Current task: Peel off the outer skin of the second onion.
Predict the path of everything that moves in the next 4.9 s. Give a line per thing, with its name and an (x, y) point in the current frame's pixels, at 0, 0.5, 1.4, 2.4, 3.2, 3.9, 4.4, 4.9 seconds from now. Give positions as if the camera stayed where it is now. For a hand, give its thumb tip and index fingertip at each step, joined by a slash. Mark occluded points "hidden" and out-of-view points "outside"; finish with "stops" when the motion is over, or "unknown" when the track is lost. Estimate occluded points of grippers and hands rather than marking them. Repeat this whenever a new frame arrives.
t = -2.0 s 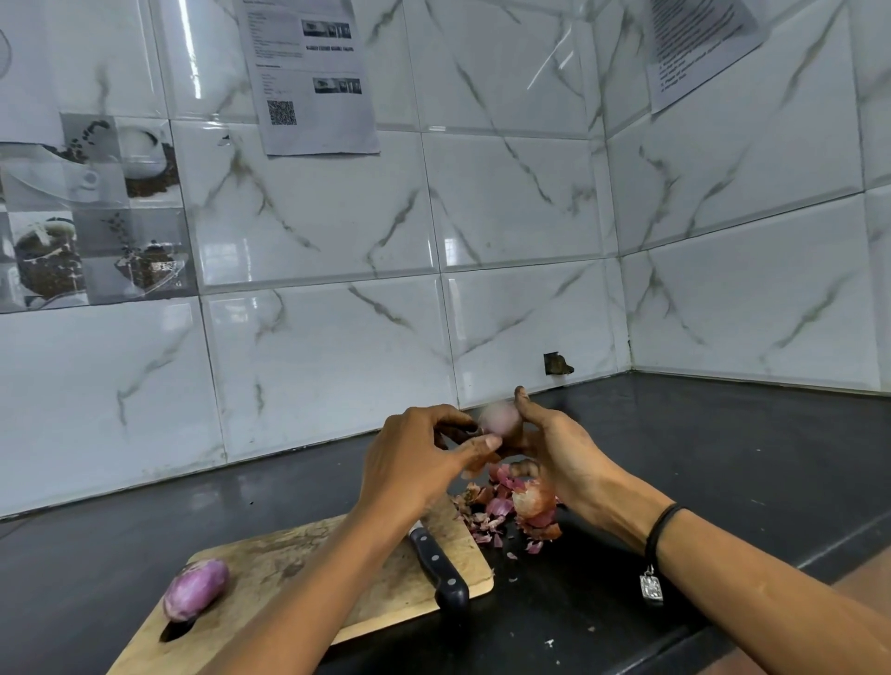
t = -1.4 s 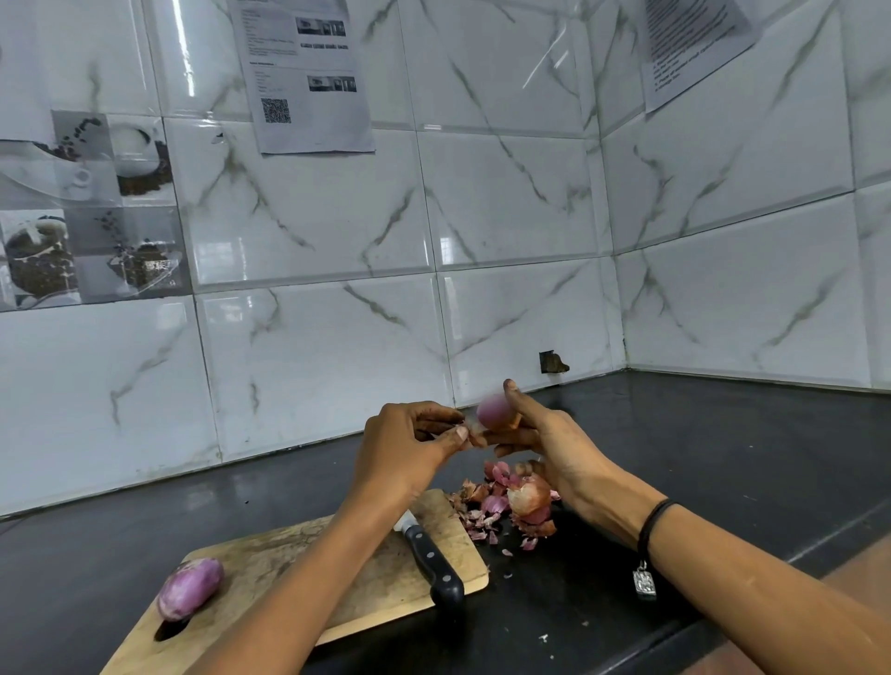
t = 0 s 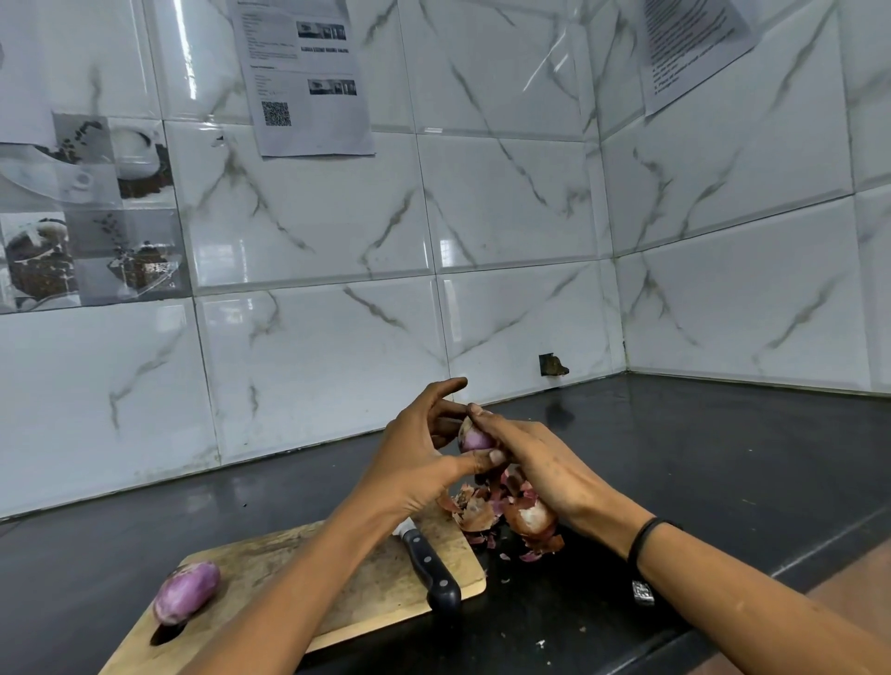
small red onion: (477, 437) (482, 434) (466, 434) (451, 451) (450, 452) (443, 450) (455, 447) (471, 434)
left hand: (508, 467)/(474, 383) (499, 471)/(468, 383) (494, 468)/(474, 412) (468, 490)/(468, 425) (459, 492)/(462, 425) (463, 485)/(454, 425) (488, 472)/(466, 423) (450, 478)/(463, 413)
right hand: (476, 406)/(471, 460) (499, 382)/(458, 447) (489, 410)/(492, 429) (463, 470)/(485, 461) (458, 470)/(468, 447) (462, 458)/(458, 438) (465, 427)/(468, 435) (452, 458)/(474, 420)

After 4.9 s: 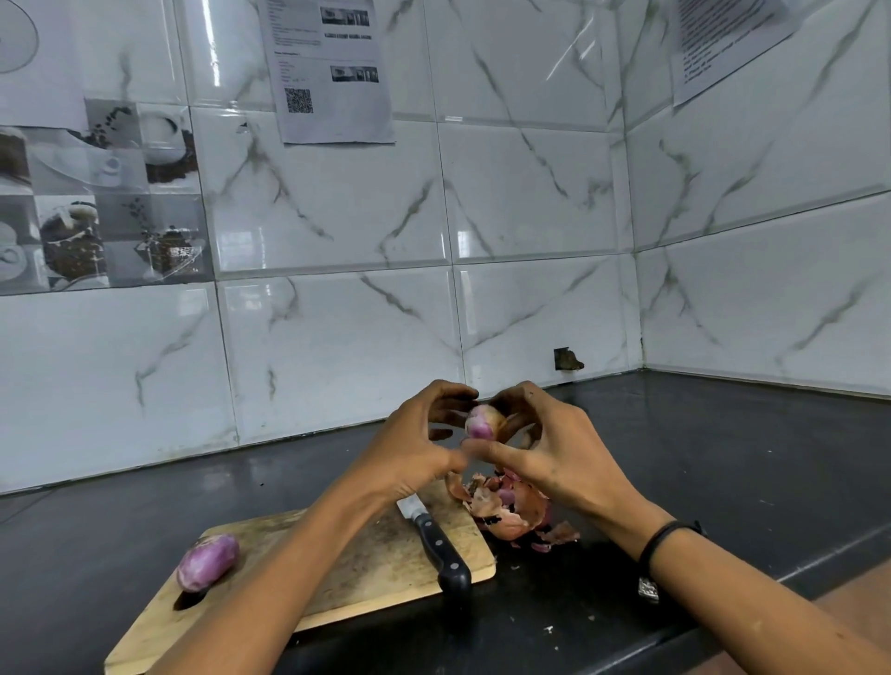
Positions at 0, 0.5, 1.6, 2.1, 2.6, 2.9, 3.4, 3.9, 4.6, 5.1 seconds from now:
small red onion: (484, 423) (481, 421) (464, 406) (463, 413) (468, 416) (469, 419) (468, 426) (468, 433) (467, 427) (463, 423)
left hand: (462, 466)/(478, 402) (478, 395)/(501, 425) (463, 430)/(463, 388) (466, 438)/(465, 393) (482, 431)/(473, 394) (486, 443)/(477, 405) (489, 437)/(486, 425) (490, 449)/(487, 429) (491, 452)/(476, 411) (487, 450)/(473, 417)
right hand: (465, 446)/(488, 410) (462, 449)/(493, 400) (482, 416)/(491, 397) (485, 420)/(486, 418) (492, 414)/(488, 408) (494, 416)/(499, 421) (493, 414)/(482, 417) (493, 427)/(488, 430) (497, 426)/(485, 420) (488, 423)/(478, 416)

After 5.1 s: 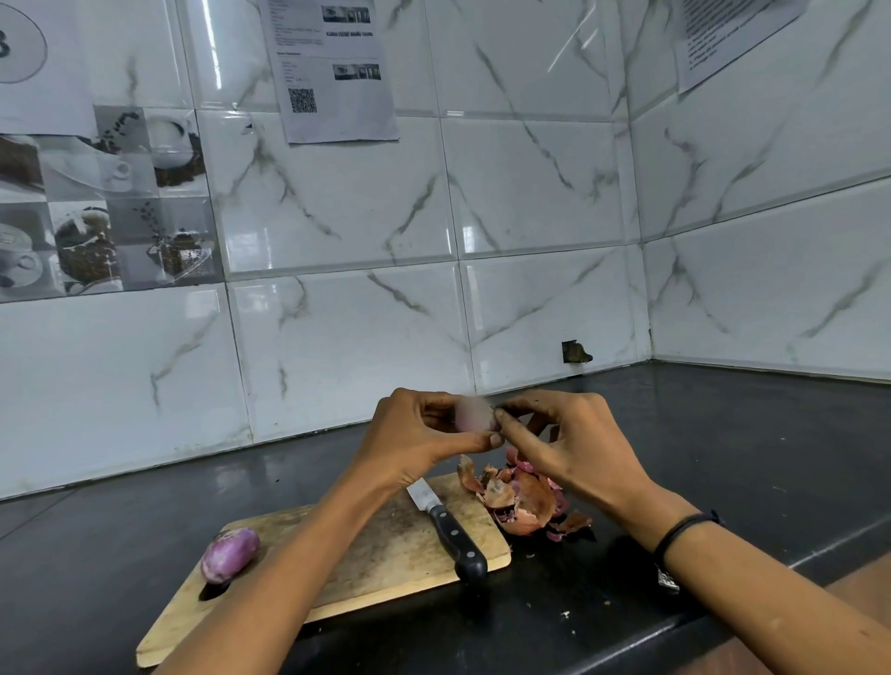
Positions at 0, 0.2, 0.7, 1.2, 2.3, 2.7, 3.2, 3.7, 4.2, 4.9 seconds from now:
left hand: (499, 442)/(484, 410) (498, 444)/(484, 414) (489, 438)/(485, 408) (495, 453)/(481, 407) (472, 388)/(501, 398) (485, 396)/(510, 407) (481, 392)/(505, 410) (477, 387)/(504, 413) (483, 384)/(495, 424) (472, 371)/(492, 432)
right hand: (499, 415)/(489, 409) (496, 419)/(492, 415) (506, 412)/(498, 414) (492, 431)/(505, 426) (474, 450)/(505, 394) (467, 462)/(507, 399) (470, 457)/(498, 401) (469, 450)/(494, 403) (473, 443)/(488, 407) (470, 440)/(495, 403)

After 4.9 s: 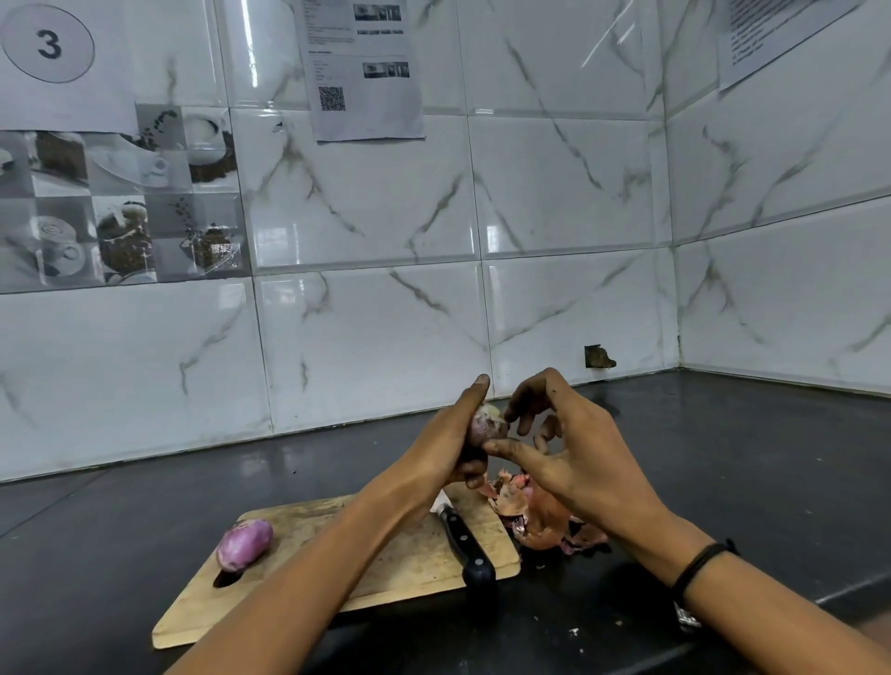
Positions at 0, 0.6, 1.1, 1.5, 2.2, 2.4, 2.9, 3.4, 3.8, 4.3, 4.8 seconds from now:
small red onion: (486, 426) (488, 426) (486, 426) (489, 423) (469, 406) (471, 410) (480, 415) (489, 414) (494, 412) (499, 408) (499, 406)
left hand: (488, 375)/(507, 437) (488, 373)/(499, 445) (479, 370)/(508, 444) (483, 385)/(509, 442) (453, 367)/(485, 419) (460, 370)/(489, 418) (470, 371)/(500, 433) (480, 383)/(502, 416) (491, 385)/(506, 410) (497, 389)/(511, 398) (493, 386)/(505, 399)
right hand: (484, 445)/(510, 408) (491, 448)/(496, 428) (496, 432)/(489, 410) (506, 420)/(508, 422) (526, 409)/(526, 408) (520, 416)/(517, 414) (507, 414)/(500, 408) (505, 423)/(503, 417) (508, 423)/(518, 429) (497, 427)/(513, 407) (495, 425)/(519, 407)

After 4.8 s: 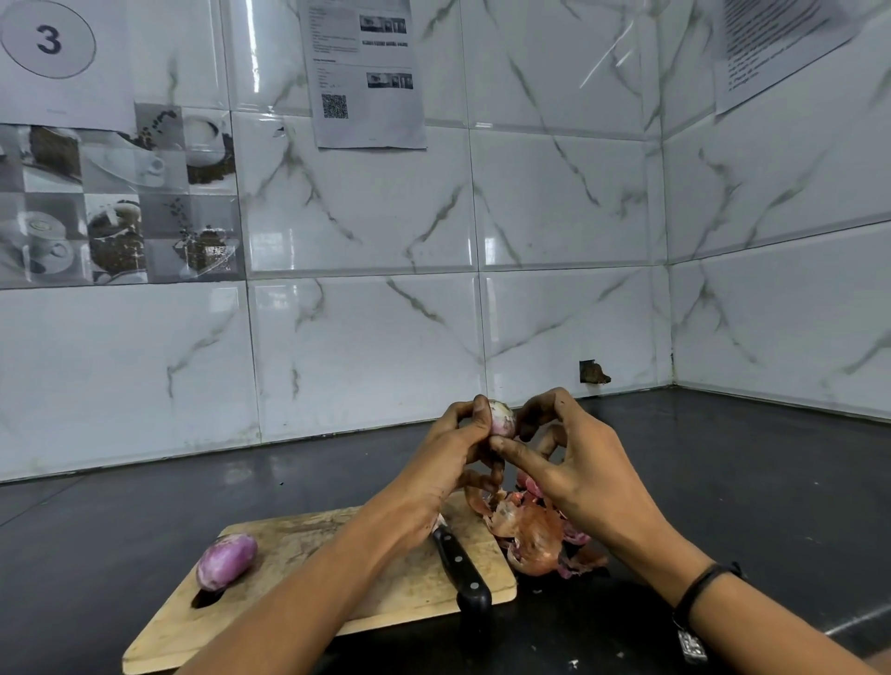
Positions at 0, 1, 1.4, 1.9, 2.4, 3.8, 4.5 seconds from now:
small red onion: (497, 420) (497, 428) (494, 418) (492, 431) (486, 430) (478, 418) (489, 427)
left hand: (490, 400)/(502, 413) (504, 415)/(505, 421) (496, 401)/(499, 409) (504, 418)/(496, 419) (496, 405)/(488, 419) (470, 377)/(503, 423) (487, 391)/(515, 434)
right hand: (493, 440)/(517, 422) (509, 454)/(510, 455) (501, 434)/(523, 394) (504, 442)/(531, 408) (504, 449)/(520, 423) (496, 438)/(506, 432) (519, 428)/(528, 430)

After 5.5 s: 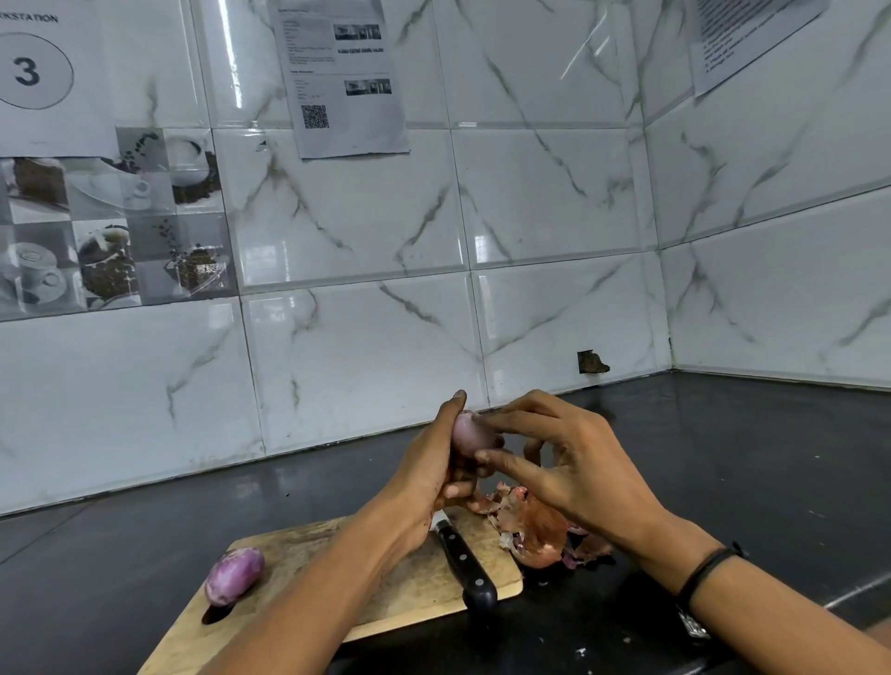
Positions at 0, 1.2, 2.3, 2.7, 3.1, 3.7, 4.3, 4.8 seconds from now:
small red onion: (475, 434) (477, 438) (465, 425) (450, 423) (466, 435) (488, 429) (497, 429) (498, 430)
left hand: (461, 393)/(503, 448) (473, 396)/(496, 464) (442, 380)/(488, 435) (430, 380)/(467, 424) (458, 398)/(489, 452) (469, 383)/(519, 443) (488, 386)/(537, 431) (500, 389)/(530, 438)
right hand: (483, 455)/(481, 426) (478, 468)/(488, 425) (488, 465)/(491, 466) (502, 447)/(507, 443) (505, 426)/(507, 437) (515, 421)/(503, 419) (517, 415)/(505, 420) (522, 416)/(509, 421)

